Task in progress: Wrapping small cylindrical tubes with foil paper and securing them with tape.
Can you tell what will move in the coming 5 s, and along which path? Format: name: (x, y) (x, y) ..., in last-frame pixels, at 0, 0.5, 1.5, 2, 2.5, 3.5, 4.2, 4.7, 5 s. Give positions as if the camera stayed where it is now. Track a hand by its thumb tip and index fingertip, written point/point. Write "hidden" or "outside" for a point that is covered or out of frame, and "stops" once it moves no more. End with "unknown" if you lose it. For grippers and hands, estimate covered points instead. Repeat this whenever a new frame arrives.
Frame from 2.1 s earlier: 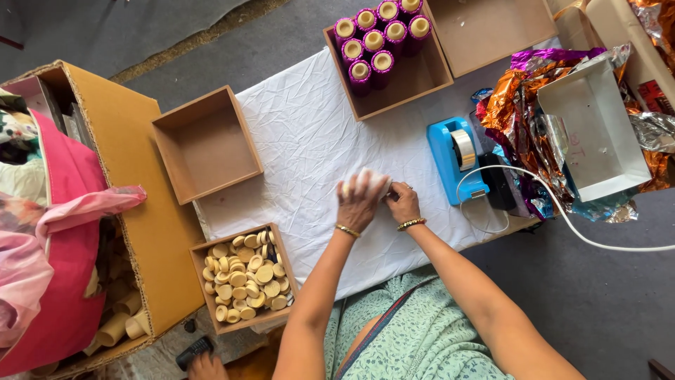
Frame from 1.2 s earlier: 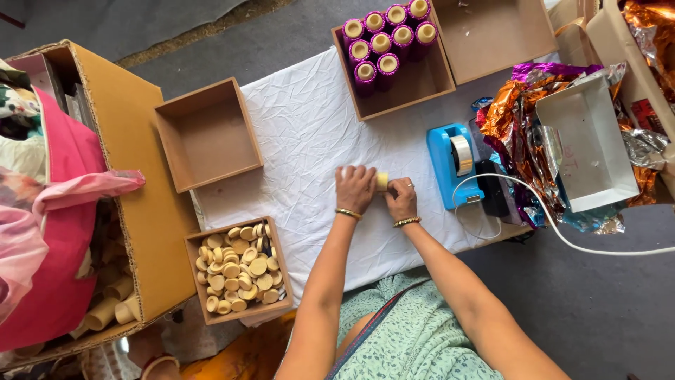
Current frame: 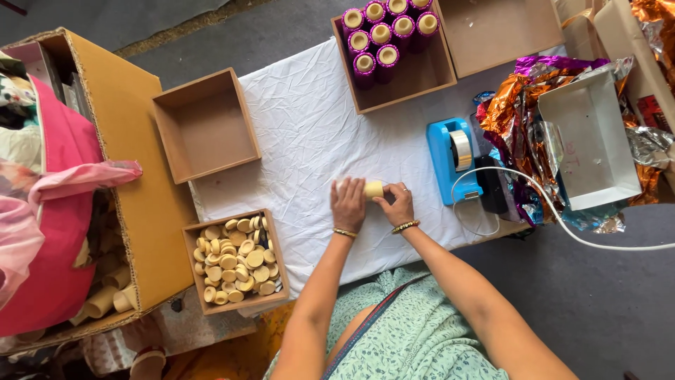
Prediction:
beige cardboard tube: (363, 188) (365, 183) (366, 183) (369, 184) (377, 177) (375, 187) (368, 190) (364, 180) (370, 177)
left hand: (366, 191)/(362, 177) (372, 182)/(373, 168) (384, 181)/(382, 172) (376, 188)/(374, 176) (386, 187)/(389, 171) (382, 194)/(378, 185) (366, 186)/(361, 177) (373, 188)/(365, 169) (381, 185)/(375, 166)
right hand: (373, 198)/(383, 192) (377, 194)/(384, 191) (382, 190)/(385, 187) (382, 194)/(389, 190) (390, 190)/(397, 186) (404, 191)/(401, 182) (386, 195)/(392, 194) (386, 191)/(388, 180) (348, 232)/(337, 232)

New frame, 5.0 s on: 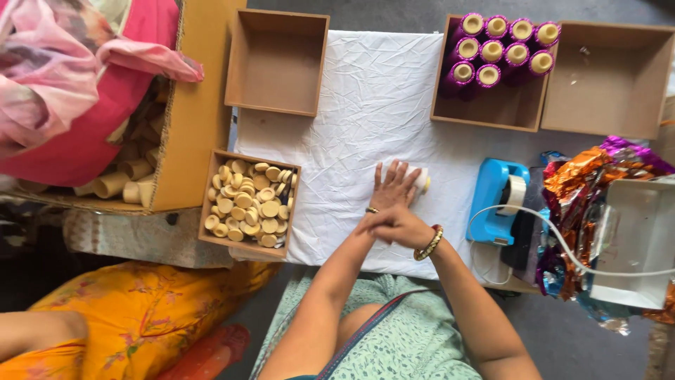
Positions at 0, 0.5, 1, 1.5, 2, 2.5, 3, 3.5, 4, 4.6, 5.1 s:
beige cardboard tube: (408, 178) (401, 180) (399, 181) (391, 186) (388, 183) (389, 190) (391, 183) (394, 184) (392, 190) (388, 190) (389, 185)
left hand: (415, 190)/(418, 170) (412, 188)/(417, 173) (410, 183)/(411, 171) (408, 187)/(409, 174) (415, 183)/(415, 177) (399, 187)/(395, 183) (414, 181)/(410, 179) (421, 186)/(418, 183) (405, 188)/(403, 182) (400, 185)/(400, 181) (388, 173)/(386, 172)
right hand: (379, 221)/(367, 217) (420, 189)/(417, 185) (410, 193)/(410, 187) (402, 196)/(404, 193) (408, 190)/(410, 191) (398, 200)/(403, 198) (405, 199)/(409, 196) (411, 196)/(414, 196) (401, 201)/(408, 200) stops

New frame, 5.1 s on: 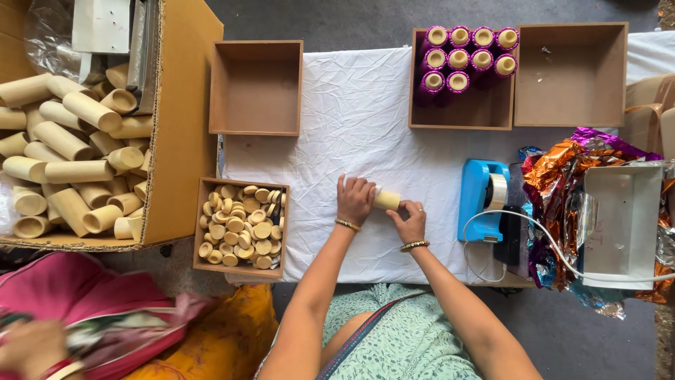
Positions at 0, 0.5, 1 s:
left hand: (376, 186)/(375, 185) (382, 187)/(376, 189) (403, 194)/(399, 195)

